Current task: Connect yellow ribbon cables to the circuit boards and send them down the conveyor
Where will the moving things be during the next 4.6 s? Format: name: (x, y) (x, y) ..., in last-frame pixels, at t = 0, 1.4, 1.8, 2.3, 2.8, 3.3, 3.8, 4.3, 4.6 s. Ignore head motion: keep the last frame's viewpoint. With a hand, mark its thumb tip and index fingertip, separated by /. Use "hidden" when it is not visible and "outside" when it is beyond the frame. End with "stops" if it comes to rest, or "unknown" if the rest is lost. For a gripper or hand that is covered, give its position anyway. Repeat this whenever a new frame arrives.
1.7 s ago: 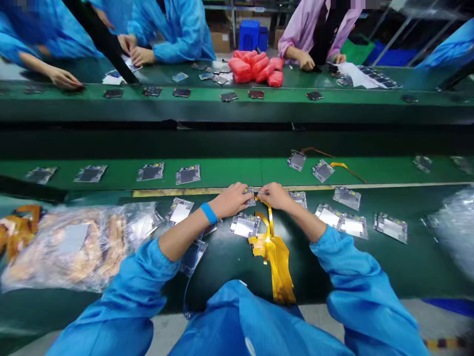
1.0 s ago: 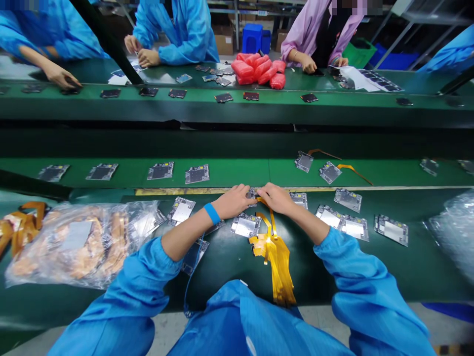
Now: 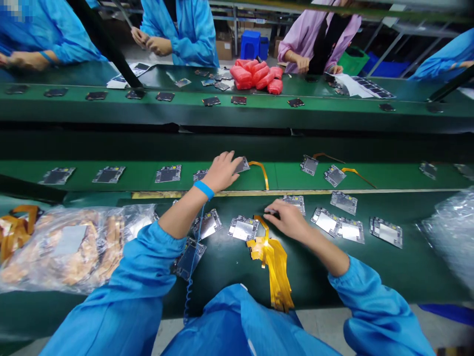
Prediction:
small circuit board: (240, 165) (282, 166) stops
small circuit board: (200, 175) (246, 202) (247, 203) (248, 202) stops
yellow ribbon cable: (263, 170) (280, 168) stops
yellow ribbon cable: (266, 227) (270, 217) (268, 206) (277, 203) (271, 217) stops
left hand: (235, 174)/(241, 160) (242, 208)/(251, 198) (243, 208)/(249, 202) (246, 208)/(254, 202) (246, 207)/(250, 203) (246, 207)/(248, 203) (246, 208)/(248, 204) (246, 209)/(250, 204) (248, 209)/(257, 205)
right hand: (266, 215)/(265, 213) (266, 201)/(268, 193) (265, 191)/(266, 191) (269, 186)/(272, 191) (262, 202)/(264, 207) (261, 199)/(261, 202) stops

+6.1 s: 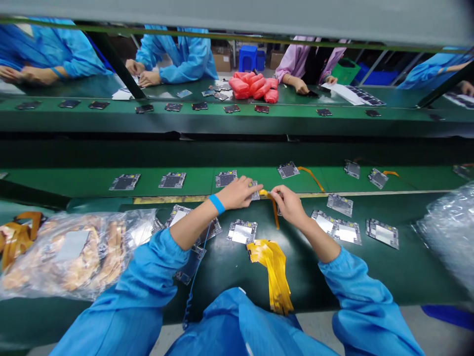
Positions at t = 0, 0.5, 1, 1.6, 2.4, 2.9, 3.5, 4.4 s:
small circuit board: (253, 191) (260, 173) stops
small circuit board: (226, 179) (234, 179) (238, 182) (246, 204) stops
yellow ribbon cable: (274, 204) (313, 172) stops
yellow ribbon cable: hidden hidden hidden (263, 245) (273, 218) (268, 214) (267, 215) (268, 219)
left hand: (250, 197)/(262, 186) (232, 188)/(239, 180) (232, 189)/(242, 179) (239, 212)/(248, 204) (243, 210)/(253, 207) (244, 211)/(249, 206) (245, 211)/(250, 206) (247, 211)/(255, 208)
right hand: (273, 193)/(271, 196) (260, 246)/(257, 244) (260, 243)/(261, 241) (265, 235)/(266, 238) (264, 207)/(267, 212) (259, 202)/(261, 205) (258, 202)/(260, 206) (256, 202)/(255, 204)

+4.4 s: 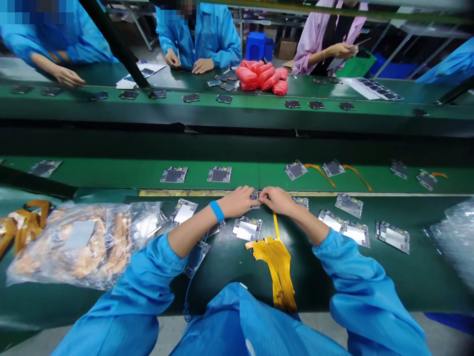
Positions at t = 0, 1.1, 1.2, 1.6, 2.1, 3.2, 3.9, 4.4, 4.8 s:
small circuit board: (254, 199) (262, 174) stops
small circuit board: (219, 174) (232, 176) (232, 178) (244, 187) (251, 200) stops
yellow ribbon cable: (275, 218) (287, 175) stops
yellow ribbon cable: hidden hidden hidden hidden (267, 261) (264, 260) (278, 218) (275, 213) (273, 214)
left hand: (252, 207)/(259, 204) (230, 184)/(240, 175) (230, 183)/(240, 176) (241, 194)/(250, 184) (250, 206)/(254, 196) (247, 206)/(254, 198) (246, 205)/(256, 202) (247, 204)/(252, 202) (248, 205)/(251, 203)
right hand: (261, 199)/(259, 200) (270, 238)/(267, 238) (266, 244)/(264, 243) (257, 248)/(255, 243) (257, 249)/(253, 249) (260, 249)/(258, 251) (264, 205)/(267, 208) (262, 197)/(264, 201) (262, 197)/(263, 201)

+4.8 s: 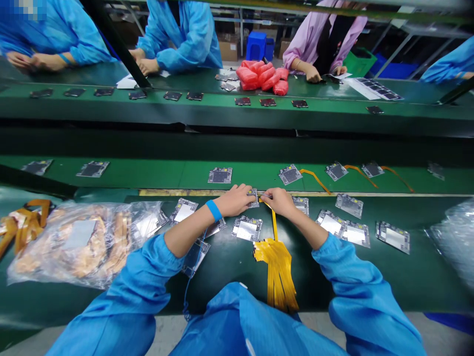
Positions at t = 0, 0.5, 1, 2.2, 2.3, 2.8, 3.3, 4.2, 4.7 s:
small circuit board: (252, 199) (253, 198) (252, 198) (215, 158) (204, 162) (275, 164) stops
small circuit board: (220, 175) (220, 175) (220, 175) (220, 175) (220, 175) (249, 176) (256, 192) (266, 201) (263, 200)
yellow ribbon cable: (273, 214) (273, 215) (274, 217) (240, 157) (221, 150) (296, 152) stops
yellow ribbon cable: hidden hidden hidden hidden hidden hidden (269, 262) (271, 220) (266, 215)
left hand: (248, 205)/(251, 203) (249, 205)/(256, 201) (250, 204)/(259, 202) (218, 174)/(220, 162) (223, 178)/(224, 165) (242, 184)/(251, 177) (238, 200)/(250, 188) (244, 206)/(251, 204) (243, 207)/(248, 203)
right hand: (262, 197)/(263, 201) (262, 197)/(262, 200) (260, 194)/(262, 200) (271, 204)/(272, 203) (269, 213)/(269, 213) (261, 250)/(260, 244) (261, 248)/(259, 250) (263, 202)/(266, 209) (261, 198)/(261, 203)

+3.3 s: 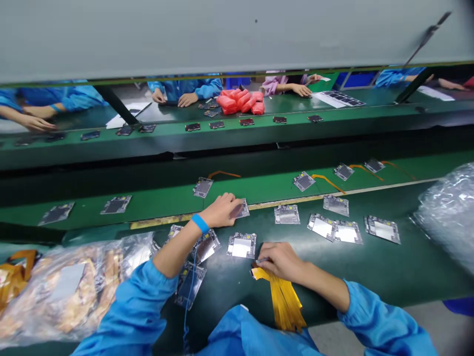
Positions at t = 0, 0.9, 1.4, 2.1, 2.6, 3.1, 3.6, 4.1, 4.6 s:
small circuit board: (240, 209) (250, 215) stops
yellow ribbon cable: (270, 277) (277, 233) (268, 228) stops
left hand: (231, 218)/(242, 204) (238, 223)/(244, 220) (237, 224)/(241, 219) (238, 224)/(242, 219) (238, 224)/(242, 219) (238, 224)/(242, 219) (240, 224)/(250, 217) stops
right hand: (260, 264)/(258, 266) (256, 216)/(259, 222) (254, 212)/(254, 216) (254, 212)/(254, 216) (254, 212)/(254, 216) (253, 212)/(253, 215) (253, 213)/(253, 215) (250, 208)/(253, 215) (251, 213)/(252, 214)

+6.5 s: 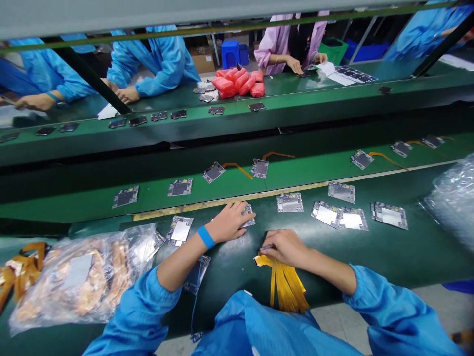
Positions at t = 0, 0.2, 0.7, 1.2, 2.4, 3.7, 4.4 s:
small circuit board: (247, 216) (247, 216) (246, 213) (246, 212) (245, 211) (231, 205) (196, 174)
small circuit board: (180, 187) (180, 187) (180, 187) (180, 187) (180, 187) (180, 187) (218, 182)
yellow ribbon cable: (273, 269) (272, 266) (270, 229) (267, 226) (266, 225) (254, 207) (213, 155)
left hand: (245, 228)/(253, 216) (244, 225)/(252, 219) (246, 221)/(248, 217) (246, 222)/(246, 217) (248, 221)/(255, 214) (233, 212)/(241, 198) (222, 192)/(230, 180)
right hand: (263, 251)/(261, 253) (264, 251)/(262, 253) (260, 215)/(261, 218) (258, 210)/(259, 213) (258, 210)/(257, 212) (267, 201)/(266, 204) (273, 237)/(271, 240)

